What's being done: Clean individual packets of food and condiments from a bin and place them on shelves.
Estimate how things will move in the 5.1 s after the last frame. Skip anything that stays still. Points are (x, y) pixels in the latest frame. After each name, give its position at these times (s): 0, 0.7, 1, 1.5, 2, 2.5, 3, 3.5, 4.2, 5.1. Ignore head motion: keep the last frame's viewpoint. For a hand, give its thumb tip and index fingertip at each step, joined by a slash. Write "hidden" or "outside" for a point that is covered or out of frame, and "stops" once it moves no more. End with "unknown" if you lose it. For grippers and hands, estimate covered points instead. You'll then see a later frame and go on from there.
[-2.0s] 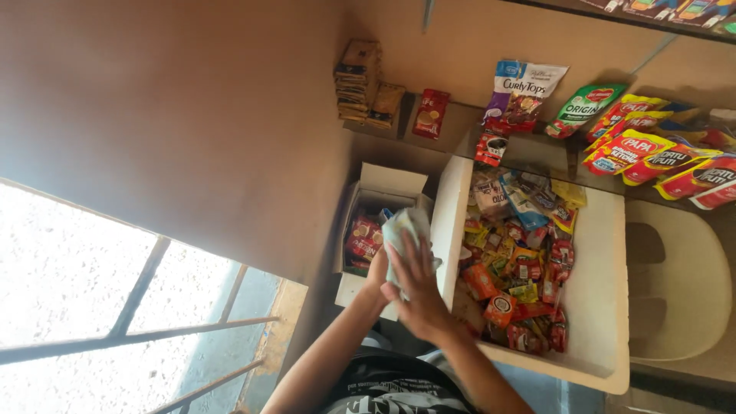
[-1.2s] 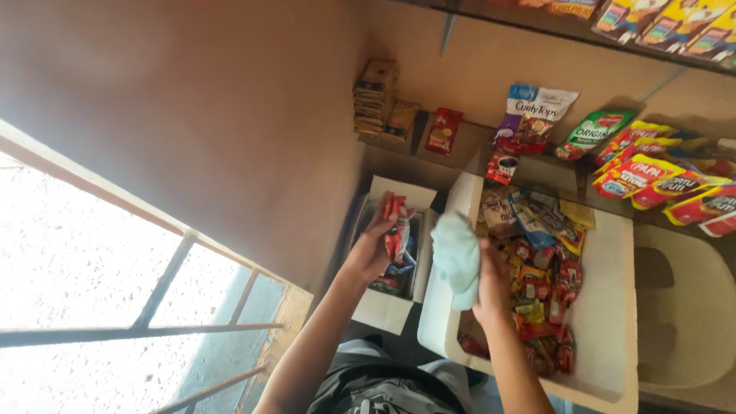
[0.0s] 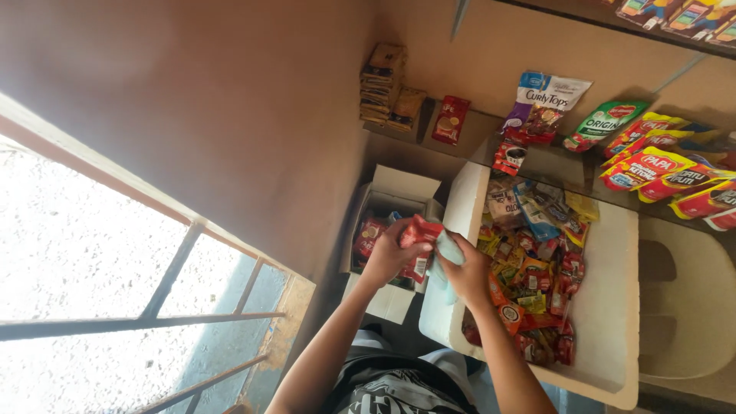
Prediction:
light blue cloth: (447, 255) (435, 254) (440, 241) (416, 239) (441, 248) (485, 277) (493, 284) stops
red coffee sachet: (419, 246) (410, 248) (402, 245) (408, 266) (430, 238) (481, 259) (487, 200) (490, 165) (489, 142) (482, 155)
red coffee sachet: (509, 158) (509, 158) (509, 158) (509, 158) (509, 158) (509, 158) (509, 158) (506, 143) (500, 125) (500, 112)
left hand: (426, 247)/(415, 224) (405, 233)/(419, 229) (388, 229)/(401, 211) (404, 246)/(403, 228) (424, 238)/(431, 228) (494, 274)/(480, 234) (495, 199)/(484, 185) (498, 161)/(493, 145) (494, 162)/(484, 116) (480, 164)/(468, 129)
right hand: (438, 251)/(441, 239) (421, 251)/(430, 242) (434, 242)/(448, 233) (410, 250)/(411, 232) (431, 252)/(453, 227) (503, 263)/(500, 248) (545, 195)/(528, 190) (514, 154)/(517, 153) (504, 157)/(524, 129) (497, 180)/(496, 149)

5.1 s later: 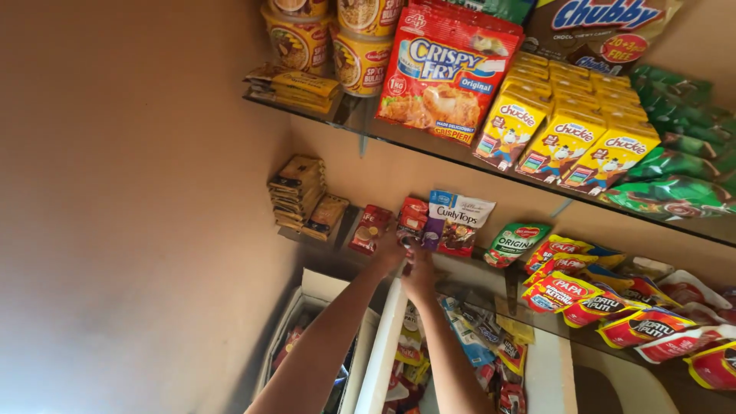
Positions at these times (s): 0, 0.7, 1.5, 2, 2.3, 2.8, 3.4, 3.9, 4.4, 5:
light blue cloth: (432, 372) (432, 372) (432, 372) (457, 368) (491, 379) outside outside outside (487, 402) (389, 370)
red coffee sachet: (408, 237) (426, 215) stops
red coffee sachet: hidden hidden (513, 352) (513, 352) (513, 352) (513, 352) (513, 352) (502, 348) (461, 379) (425, 390)
left hand: (403, 247)/(391, 213) (401, 290)/(405, 265) (456, 410)/(454, 387) (455, 369)/(447, 372) (498, 367)/(499, 367) (491, 365)/(482, 353) (494, 388)/(496, 379) (504, 366)/(476, 348) (458, 391)/(448, 365) (380, 372)/(400, 367)
right hand: (410, 267)/(406, 236) (413, 293)/(407, 266) (486, 396)/(475, 381) (496, 370)/(495, 369) (573, 389)/(534, 377) outside outside outside outside/(507, 391) (388, 393)/(395, 371)

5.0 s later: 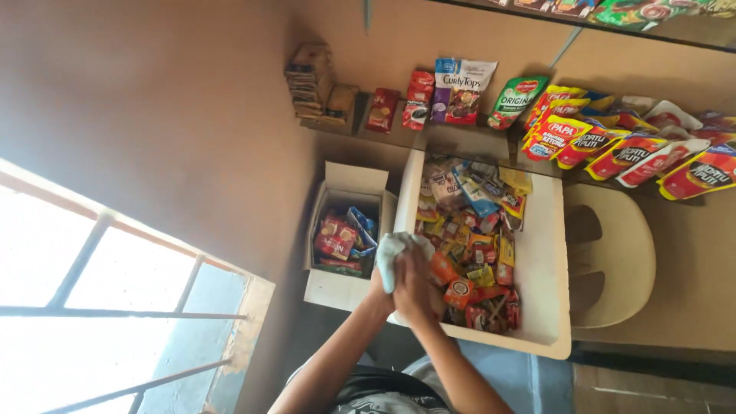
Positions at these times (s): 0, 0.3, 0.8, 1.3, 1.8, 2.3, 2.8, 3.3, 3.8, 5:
light blue cloth: (397, 252) (380, 247) (445, 225) (369, 242) (390, 239) (389, 251) (397, 232) (352, 240) (359, 245) (386, 254)
red coffee sachet: (431, 253) (412, 255) (370, 257) (376, 287) (348, 256) (362, 257) (339, 259) (357, 280) hidden (366, 274)
left hand: (389, 252)/(407, 248) (370, 245)/(384, 237) (353, 234)/(383, 231) (371, 254)/(386, 257) (335, 236)/(357, 228) (361, 250)/(368, 235) (340, 241)/(348, 233) (343, 248)/(362, 243) (328, 237)/(335, 215) (369, 262)/(378, 252)
right hand: (399, 257)/(403, 240) (375, 274)/(376, 247) (465, 217)/(449, 202) (388, 242)/(387, 230) (398, 231)/(386, 220) (395, 251)/(388, 246) (429, 228)/(415, 212) (352, 242)/(348, 231) (355, 265)/(351, 250) (388, 253)/(388, 239)

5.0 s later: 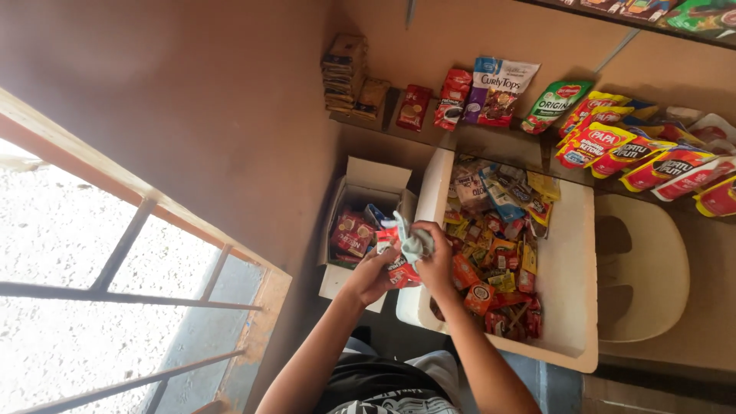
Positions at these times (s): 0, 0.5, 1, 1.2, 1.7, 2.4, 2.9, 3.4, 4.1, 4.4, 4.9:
light blue cloth: (412, 241) (409, 250) (411, 257) (426, 261) (464, 275) (460, 217) (443, 157) (441, 156) (447, 167) (451, 175) (493, 233)
red coffee sachet: (396, 259) (397, 234) (387, 229) (394, 238) (392, 222) (454, 183) (429, 119) (425, 125) (427, 132) (431, 134) (442, 119)
left hand: (395, 248)/(403, 240) (396, 242)/(403, 235) (374, 230)/(389, 228) (381, 237)/(403, 235) (375, 230)/(377, 224) (439, 204)/(430, 176) (426, 144)/(412, 114) (426, 145)/(408, 115) (423, 151)/(427, 131) (429, 154)/(404, 124) (476, 234)/(474, 206)
right hand: (414, 241)/(415, 227) (409, 251)/(413, 237) (415, 248)/(410, 241) (417, 254)/(420, 240) (474, 248)/(465, 253) (451, 201)/(456, 200) (435, 146)/(443, 126) (435, 141)/(437, 130) (447, 147)/(449, 141) (453, 152)/(456, 147) (502, 213)/(501, 214)

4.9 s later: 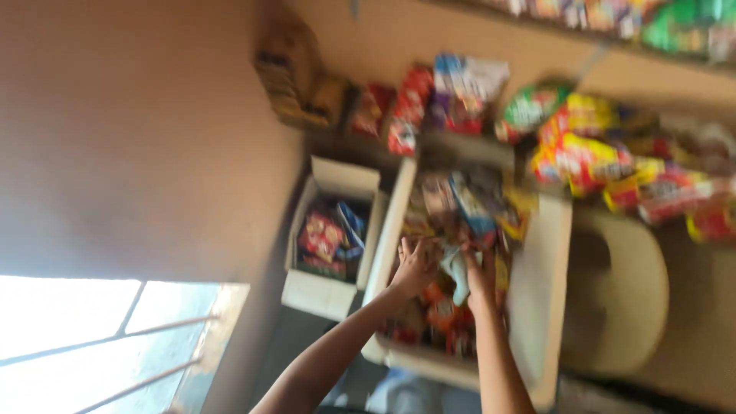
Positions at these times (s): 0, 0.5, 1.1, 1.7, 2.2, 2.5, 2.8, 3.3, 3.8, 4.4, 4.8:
light blue cloth: (455, 269) (486, 309) (467, 294) (458, 289) (467, 289) (469, 272) (474, 264) (462, 266) (479, 288) (482, 282) (486, 285)
red coffee sachet: hidden (442, 239) (442, 239) (442, 239) (442, 239) (442, 239) (442, 239) (442, 239) (442, 239) (418, 250) (436, 256)
left hand: (436, 269)/(436, 238) (469, 346)/(470, 340) (459, 289)/(451, 269) (434, 280)/(421, 266) (472, 288)/(459, 267) (452, 272)/(444, 255) (441, 273)/(417, 236) (455, 258)/(455, 256) (470, 281)/(455, 252) (409, 257)/(406, 261) (416, 274)/(416, 271)
right hand: (466, 247)/(467, 246) (505, 286)/(489, 289) (485, 267)/(456, 275) (480, 282)/(468, 281) (482, 271)/(463, 274) (483, 274)/(471, 267) (504, 265)/(496, 253) (486, 285)/(486, 251) (498, 279)/(478, 277) (500, 278)/(487, 273) (511, 275)/(492, 273)

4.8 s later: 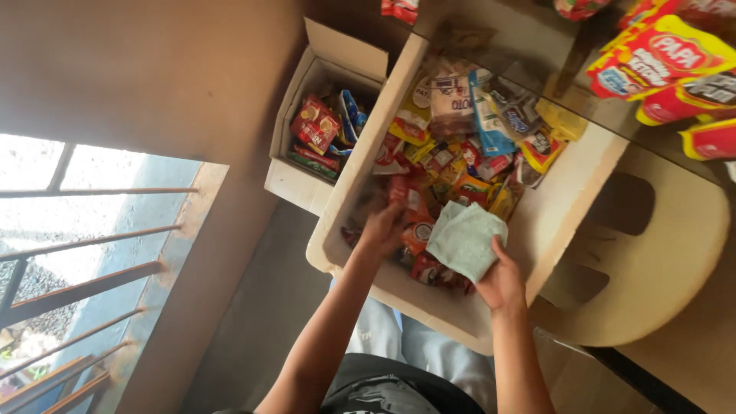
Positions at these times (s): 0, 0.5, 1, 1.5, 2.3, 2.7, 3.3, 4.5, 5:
light blue cloth: (466, 239) (464, 232) (491, 232) (504, 236) (463, 245) (469, 248) (522, 240) (521, 232) (505, 194)
red coffee sachet: (405, 198) (427, 219) (473, 261) (455, 292) (434, 272) (445, 275) (455, 281) (470, 280) (460, 302)
left hand: (399, 204)/(400, 201) (443, 246)/(456, 238) (466, 237)/(452, 214) (434, 230)/(452, 219) (408, 209)/(422, 208) (432, 223)/(447, 216) (463, 246)/(435, 222) (430, 216)/(457, 200) (439, 223)/(463, 216)
right hand: (498, 237)/(480, 226) (440, 276)/(446, 239) (489, 233)/(491, 218) (544, 241)/(519, 212) (485, 240)/(464, 221) (452, 247)/(464, 235) (540, 234)/(542, 222) (567, 240)/(545, 192) (513, 197)/(511, 175)

